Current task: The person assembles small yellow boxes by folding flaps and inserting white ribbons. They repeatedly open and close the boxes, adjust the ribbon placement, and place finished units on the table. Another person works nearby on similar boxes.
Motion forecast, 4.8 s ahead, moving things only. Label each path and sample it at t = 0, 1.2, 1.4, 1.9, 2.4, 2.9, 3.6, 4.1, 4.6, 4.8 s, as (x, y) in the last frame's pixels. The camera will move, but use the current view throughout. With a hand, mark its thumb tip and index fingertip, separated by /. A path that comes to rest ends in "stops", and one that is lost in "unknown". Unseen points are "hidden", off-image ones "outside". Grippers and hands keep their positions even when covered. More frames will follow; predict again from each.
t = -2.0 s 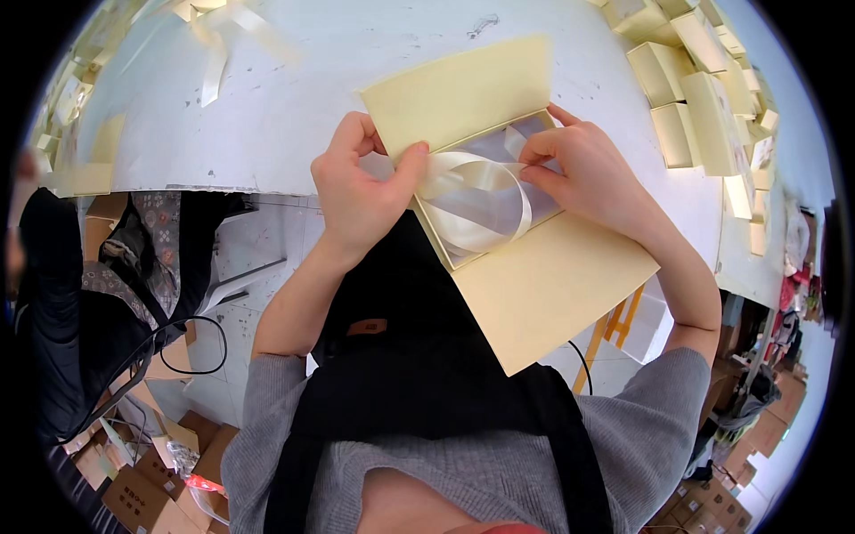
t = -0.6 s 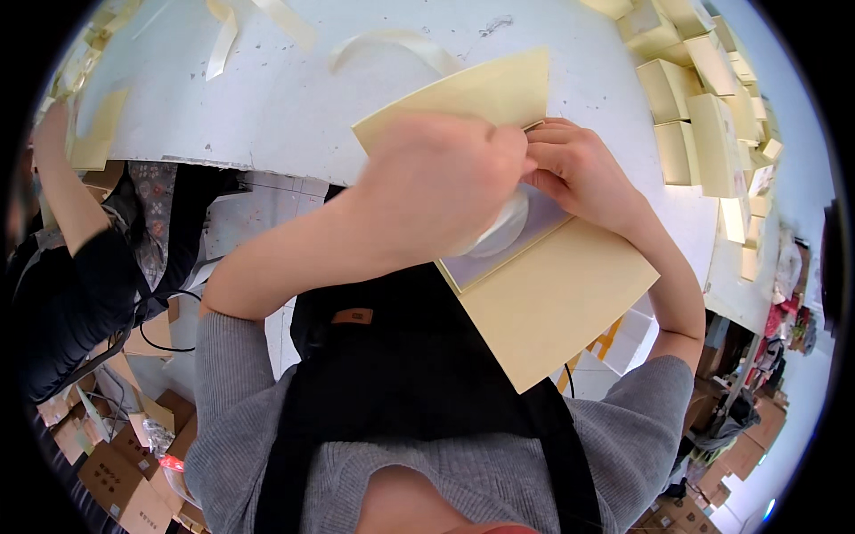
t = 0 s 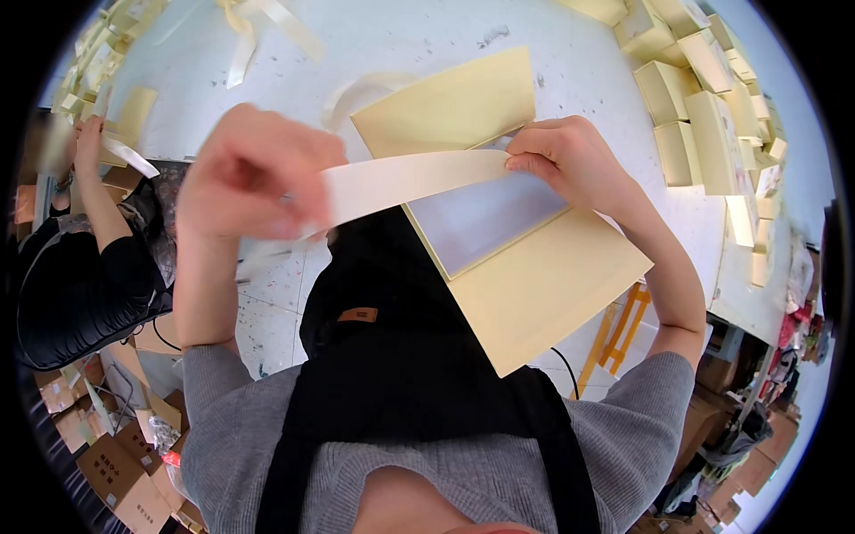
yellow gift box with flaps: (492, 211) (479, 180) (479, 180) (466, 186) (480, 189) (486, 187) (490, 184) (489, 152) (489, 153) (476, 125)
white satin ribbon: (401, 180) (471, 157) (470, 157) (466, 141) (465, 162) (460, 164) (468, 158) (488, 145) (496, 147) (274, 33)
left hand: (301, 230)/(308, 228) (402, 109)/(404, 92) (426, 135)/(435, 106) (434, 143)/(434, 138) (427, 145)/(427, 138) (425, 144)/(426, 134) (414, 89)/(431, 73) (432, 107)/(454, 102) (369, 79)/(413, 50) (342, 48)/(375, 3)
right hand: (515, 163)/(517, 160) (479, 165)/(490, 186) (468, 158)/(484, 183) (446, 144)/(451, 163) (468, 169)/(486, 202) (470, 167)/(492, 193) (465, 171)/(478, 170) (547, 286)/(520, 227) (567, 320)/(536, 235) (572, 238)/(535, 195)

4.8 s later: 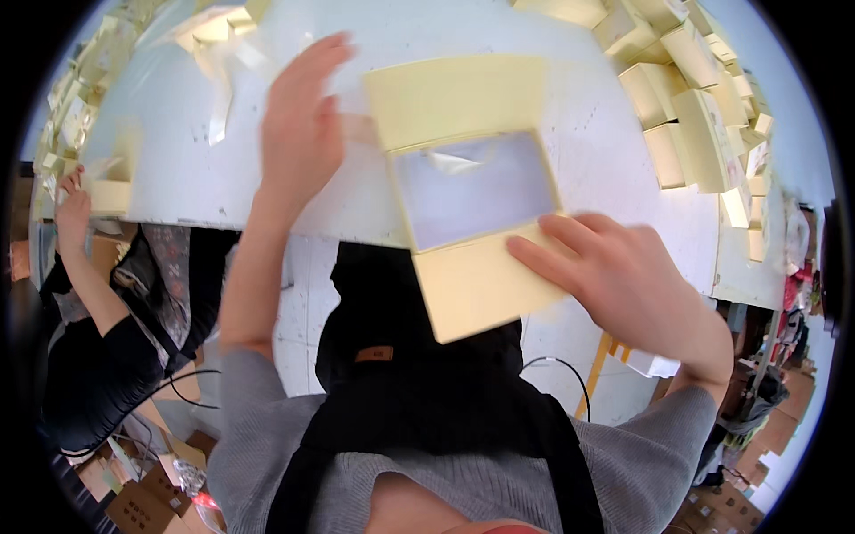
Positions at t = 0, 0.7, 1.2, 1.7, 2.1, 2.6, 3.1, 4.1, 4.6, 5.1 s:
yellow gift box with flaps: (474, 190) (196, 99) stops
yellow gift box with flaps: hidden (466, 40) (406, 167) (381, 185) (380, 187) (381, 208) (305, 240) (413, 207) (416, 194) (452, 185)
white satin ribbon: hidden hidden hidden (376, 185) (376, 185) (412, 172) (403, 219) (478, 201) (476, 200) (488, 196)
left hand: (319, 102)/(346, 51) (320, 187)/(267, 154) (394, 252)/(388, 184) (263, 156)/(281, 136) (272, 129)/(258, 114) (395, 175)/(405, 163) (311, 390)/(319, 380) (368, 208)/(335, 183) (333, 98)/(358, 90) (406, 115)/(406, 109)
right hand: (573, 277)/(535, 241) (439, 91)/(455, 35) (453, 154)/(438, 93) (470, 167)/(467, 121) (522, 185)/(503, 200) (444, 172)/(439, 177) outside (426, 145)/(450, 143) (439, 136)/(446, 139) (436, 132)/(446, 129)

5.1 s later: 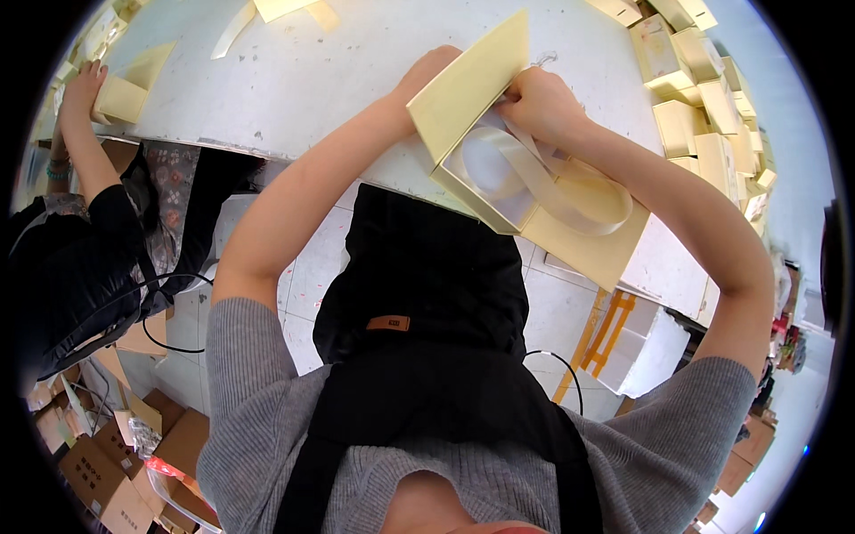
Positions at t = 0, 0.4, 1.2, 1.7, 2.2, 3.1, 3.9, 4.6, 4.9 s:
yellow gift box with flaps: (505, 163) (509, 158) (497, 147) (545, 156) (499, 139) (500, 137) (511, 133) (411, 35) outside
white satin ribbon: (537, 180) (500, 148) (385, 141) (547, 117) (486, 140) (477, 156) (364, 87) outside outside
left hand: (476, 88)/(475, 84) (265, 35)/(258, 25) (306, 171)/(312, 160) (577, 66)/(510, 80) (433, 139)/(398, 117) (405, 112)/(412, 101) (433, 129)/(443, 120) (413, 193)/(416, 184) (343, 157)/(326, 132)
right hand: (499, 111)/(506, 112) (516, 116)/(529, 125) (513, 103)/(520, 112) (571, 55)/(506, 6) (502, 127)/(517, 131) (494, 136)/(487, 131) (487, 137)/(483, 138) (463, 115)/(456, 106) outside

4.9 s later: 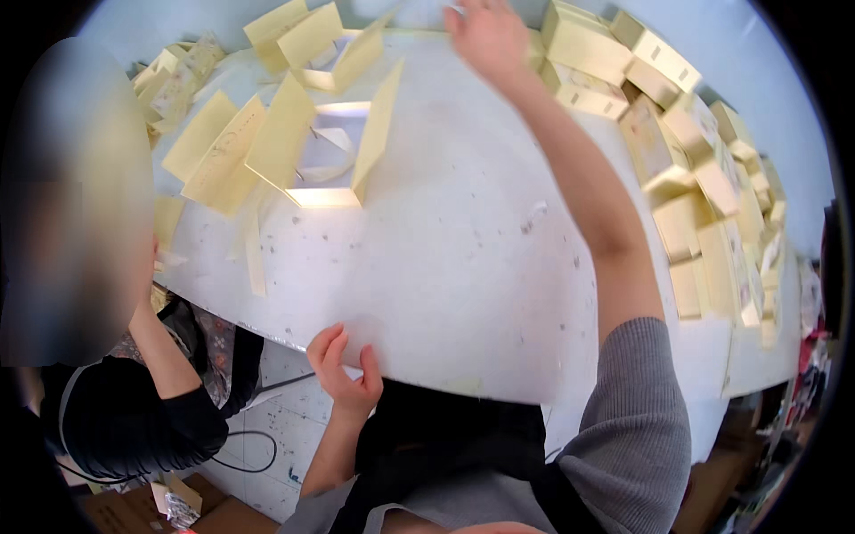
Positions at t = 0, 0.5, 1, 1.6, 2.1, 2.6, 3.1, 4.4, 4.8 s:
yellow gift box with flaps: hidden (445, 171) (474, 338) (485, 364) (473, 373) (434, 388) (438, 410) (453, 447) (453, 447)
white satin ribbon: hidden hidden hidden hidden hidden (458, 313) hidden (485, 278) (249, 424)
left hand: (362, 349)/(344, 335) (380, 359)/(352, 338) (447, 316)/(419, 279) (472, 369)/(447, 310) (442, 373)/(432, 310) (358, 257)/(344, 246) (462, 246)/(461, 233) (491, 251)/(458, 172) outside/(133, 525)
right hand: (444, 16)/(457, 8) (470, 234)/(460, 170) (519, 253)/(517, 224) (514, 386)/(487, 312) (529, 362)/(525, 362) (501, 348)/(487, 336) (482, 392)/(469, 328) (493, 191)/(498, 178) (504, 148)/(509, 149)

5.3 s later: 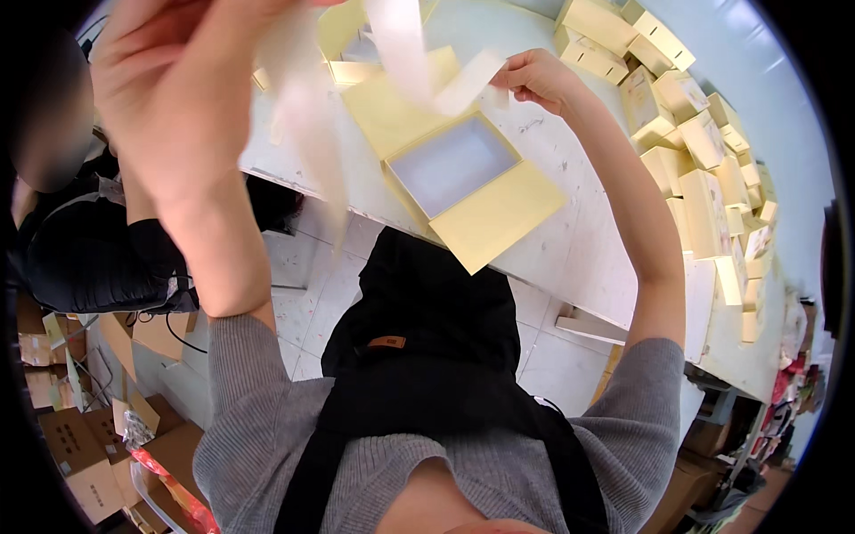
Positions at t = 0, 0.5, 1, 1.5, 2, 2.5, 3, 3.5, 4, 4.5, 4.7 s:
yellow gift box with flaps: (452, 164) (474, 188) (478, 192) (470, 184) (484, 163) (492, 147) (483, 175) (482, 192) (484, 188) (498, 192) (499, 188)
white satin ribbon: (401, 53) (452, 182) (513, 227) (496, 206) (439, 134) (487, 128) (446, 148) (458, 215) (450, 184) (467, 180) (467, 177)
left hand: outside (461, 255)/(465, 242) (461, 260)/(461, 253) (457, 243)/(457, 237) (449, 210)/(440, 192) (482, 165)/(467, 157) (448, 220)/(458, 213) (461, 261)/(470, 248) (456, 235)/(442, 235) (495, 252)/(493, 252) (460, 219)/(449, 213)
right hand: (494, 78)/(497, 82) (511, 150)/(503, 142) (526, 181)/(517, 173) (517, 188)/(522, 186) (508, 172)/(520, 174) (518, 163)/(525, 163) (530, 152)/(538, 150) (529, 186)/(535, 181) (517, 205)/(533, 203) (534, 181)/(550, 180) (532, 183)/(546, 182)

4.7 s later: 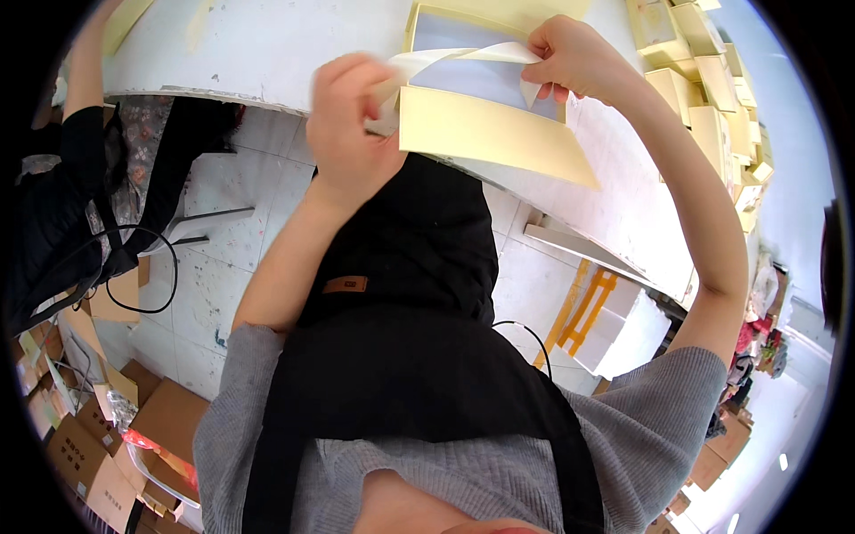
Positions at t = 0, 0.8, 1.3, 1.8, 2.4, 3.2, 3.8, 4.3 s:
yellow gift box with flaps: (484, 73) (495, 103) (487, 92) (487, 75) (494, 61) (494, 61) (438, 56) (451, 57)
white satin ribbon: (441, 57) (457, 126) (454, 107) (432, 58) (525, 160) (490, 163) (467, 86) (493, 73)
left hand: (434, 108)/(420, 100) (443, 169)/(457, 154) (456, 148)/(452, 130) (505, 162)/(496, 143) (473, 313)/(455, 301) (393, 250)/(379, 261) (316, 266)/(309, 270) (422, 135)/(423, 123)
right hand: (528, 71)/(548, 73) (556, 100)/(549, 96) (544, 110)/(549, 115) (522, 90)/(540, 100) (541, 26)/(546, 30) outside outside (490, 66)/(506, 71)

